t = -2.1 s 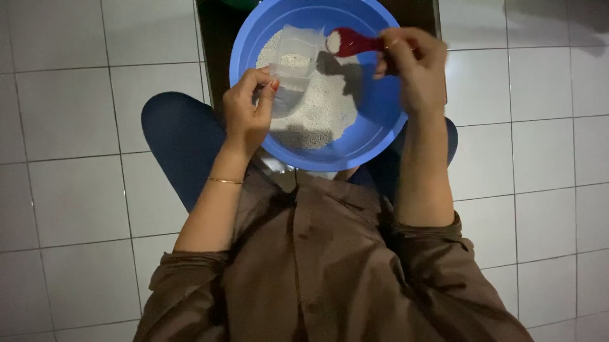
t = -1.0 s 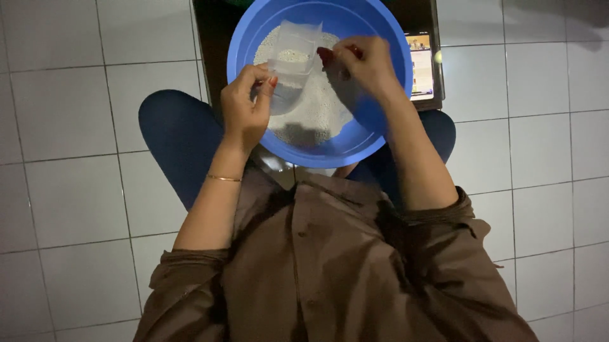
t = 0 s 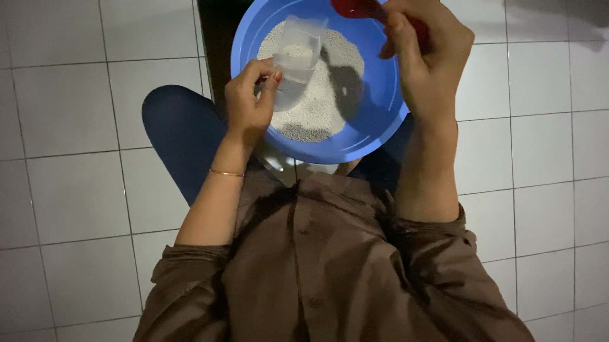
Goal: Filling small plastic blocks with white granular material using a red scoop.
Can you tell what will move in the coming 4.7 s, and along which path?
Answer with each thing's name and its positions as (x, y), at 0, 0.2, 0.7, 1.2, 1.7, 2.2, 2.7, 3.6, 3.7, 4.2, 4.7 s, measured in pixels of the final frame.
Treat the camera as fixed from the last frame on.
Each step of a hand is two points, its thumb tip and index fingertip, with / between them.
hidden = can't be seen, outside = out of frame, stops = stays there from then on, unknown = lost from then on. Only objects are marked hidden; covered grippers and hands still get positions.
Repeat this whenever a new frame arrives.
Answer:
red plastic scoop: (375, 11) (371, 34) (347, 57) (398, 36) (397, 33) (363, 77) (341, 80) (341, 81) (345, 75) (384, 38) (365, 39)
small clear plastic pouch: (296, 58) (300, 58) (308, 57) (314, 60) (333, 66) (296, 77) (287, 68) (300, 66) (301, 64) (302, 60) (305, 65)
left hand: (276, 75)/(278, 75) (279, 73)/(279, 75) (286, 73)/(286, 76) (292, 75)/(292, 75) (313, 74)/(311, 76) (280, 81)/(278, 86) (268, 81)/(263, 87) (276, 72)/(270, 76) (277, 72)/(273, 77) (300, 88)/(281, 71) (313, 103)/(285, 60)
right hand: (397, 12)/(384, 14) (378, 31)/(370, 34) (352, 55)/(348, 57) (427, 35)/(413, 33) (412, 52)/(399, 49) (375, 69)/(366, 71) (329, 82)/(331, 87) (344, 81)/(338, 78) (350, 72)/(345, 73) (413, 39)/(403, 34) (377, 66)/(374, 51)

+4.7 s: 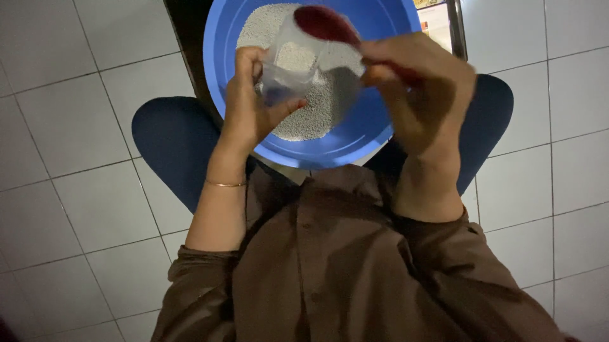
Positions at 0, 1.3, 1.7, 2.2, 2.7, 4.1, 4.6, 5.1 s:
red plastic scoop: (354, 40) (346, 55) (396, 23) (372, 17) (345, 40) (369, 42) (346, 58) (339, 58)
small clear plastic pouch: (293, 61) (284, 60) (287, 60) (281, 60) (289, 58) (288, 61) (285, 65) (282, 73)
left hand: (309, 101)/(268, 61) (306, 95)/(282, 43) (305, 94)/(286, 46) (303, 93)/(283, 44) (308, 88)/(290, 41) (310, 92)/(284, 40) (309, 95)/(289, 50) (304, 96)/(289, 61)
right hand: (372, 72)/(367, 52) (360, 47)/(352, 44) (441, 30)/(422, 9) (381, 25)/(374, 16) (348, 38)/(346, 34) (377, 41)/(368, 37) (343, 56)/(340, 62) (344, 59)/(337, 61)

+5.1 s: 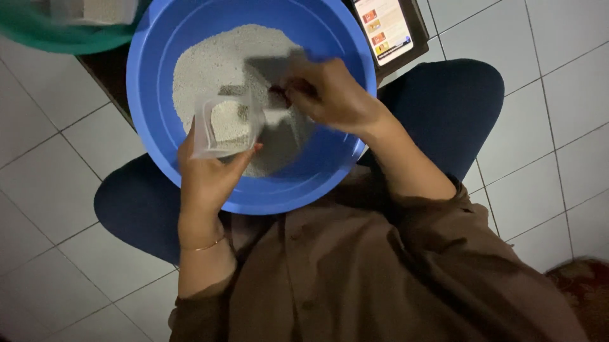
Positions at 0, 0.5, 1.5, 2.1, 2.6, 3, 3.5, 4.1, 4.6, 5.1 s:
red plastic scoop: (284, 90) (285, 81) (299, 88) (318, 111) (301, 55) (283, 77) (305, 60) (283, 105) (299, 45) (276, 46)
small clear plastic pouch: (227, 123) (229, 135) (239, 128) (245, 116) (215, 110) (231, 107) (234, 106) (233, 109) (239, 112) (239, 117)
left hand: (258, 140)/(231, 109) (259, 149)/(222, 103) (265, 150)/(236, 103) (269, 148)/(232, 94) (253, 131)/(207, 93) (264, 136)/(219, 91) (262, 137)/(222, 88) (262, 138)/(222, 89) (263, 138)/(227, 92) (264, 144)/(228, 104)
right hand: (289, 90)/(282, 94) (287, 83)/(283, 80) (311, 86)/(302, 83) (354, 126)/(344, 102) (306, 62)/(294, 47) (284, 79)/(276, 76) (331, 58)/(319, 44) (318, 129)/(302, 104) (298, 42)/(299, 53) (280, 41)/(275, 38)

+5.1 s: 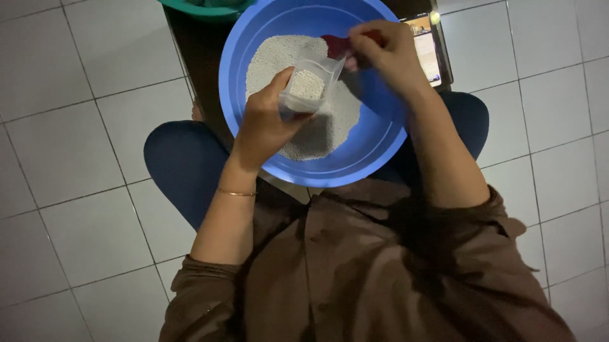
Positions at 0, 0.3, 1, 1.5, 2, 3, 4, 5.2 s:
red plastic scoop: (346, 44) (378, 34) (392, 44) (352, 76) (348, 81) (384, 63) (361, 94) (333, 98)
small clear plastic pouch: (308, 85) (307, 82) (306, 85) (301, 84) (296, 91) (300, 89) (299, 86) (302, 94)
left hand: (319, 116)/(305, 70) (316, 117)/(297, 67) (319, 123)/(304, 71) (317, 111)/(298, 68) (315, 116)/(296, 75) (316, 119)/(297, 66) (315, 115)/(293, 75) (328, 115)/(310, 83)
right hand: (352, 40)/(346, 39) (406, 31)/(393, 23) (413, 56)/(404, 46) (356, 76)/(351, 74) (353, 75)/(344, 79) (401, 84)/(404, 72) (369, 80)/(361, 86) (340, 115)/(330, 119)

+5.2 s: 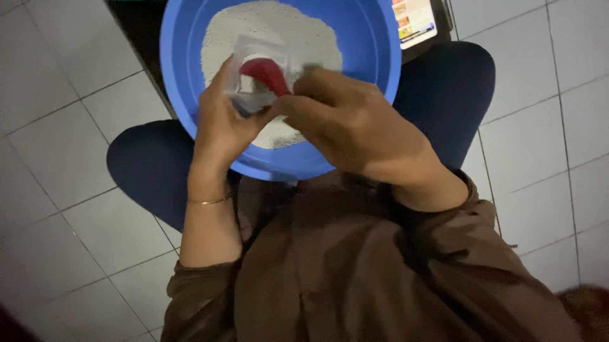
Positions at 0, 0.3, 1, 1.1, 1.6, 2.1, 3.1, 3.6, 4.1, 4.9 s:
red plastic scoop: (278, 84) (283, 84) (302, 77) (326, 73) (312, 20) (303, 30) (303, 30) (318, 10) (310, 53) (307, 27)
small clear plastic pouch: (257, 76) (259, 80) (261, 87) (260, 87) (252, 84) (258, 85) (257, 86) (260, 84) (259, 82) (253, 92)
left hand: (290, 97)/(265, 60) (283, 99)/(256, 55) (286, 114)/(250, 59) (286, 116)/(248, 59) (279, 108)/(251, 65) (282, 109)/(250, 61) (281, 110)/(253, 68) (281, 109)/(250, 59) (282, 109)/(251, 52) (281, 111)/(253, 78)
right hand: (290, 102)/(277, 109) (289, 117)/(279, 103) (320, 110)/(307, 96) (353, 100)/(337, 90) (316, 28)/(310, 31) (302, 44)/(312, 63) (313, 25)/(304, 27) (351, 4)/(337, 0) (355, 86)/(332, 87) (308, 38)/(305, 26)

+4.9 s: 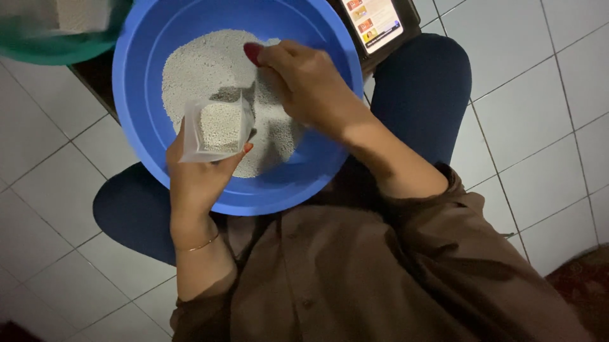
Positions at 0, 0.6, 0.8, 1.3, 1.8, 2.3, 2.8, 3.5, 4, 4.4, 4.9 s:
red plastic scoop: (259, 55) (266, 77) (267, 76) (256, 61) (274, 50) (251, 115) (289, 73) (270, 57) (192, 112) (259, 66) (279, 59)
small clear plastic pouch: (218, 127) (217, 136) (217, 137) (218, 136) (224, 117) (227, 110) (205, 100) (204, 83) (198, 89) (197, 77) (157, 102)
left hand: (250, 141)/(215, 113) (250, 143)/(215, 106) (249, 145)/(212, 103) (234, 144)/(211, 104) (250, 140)/(208, 94) (255, 140)/(213, 94) (246, 127)/(218, 113) (234, 117)/(179, 70) (233, 116)/(178, 74) (235, 103)/(180, 69) (203, 116)/(139, 92)
right hand: (262, 66)/(256, 55) (266, 89)/(271, 91) (265, 92)/(262, 85) (262, 65)/(255, 62) (305, 51)/(291, 41) (288, 128)/(280, 139) (293, 73)/(287, 70) (294, 50)/(283, 46) (229, 122)/(209, 117) (272, 68)/(259, 62) (287, 59)/(275, 49)

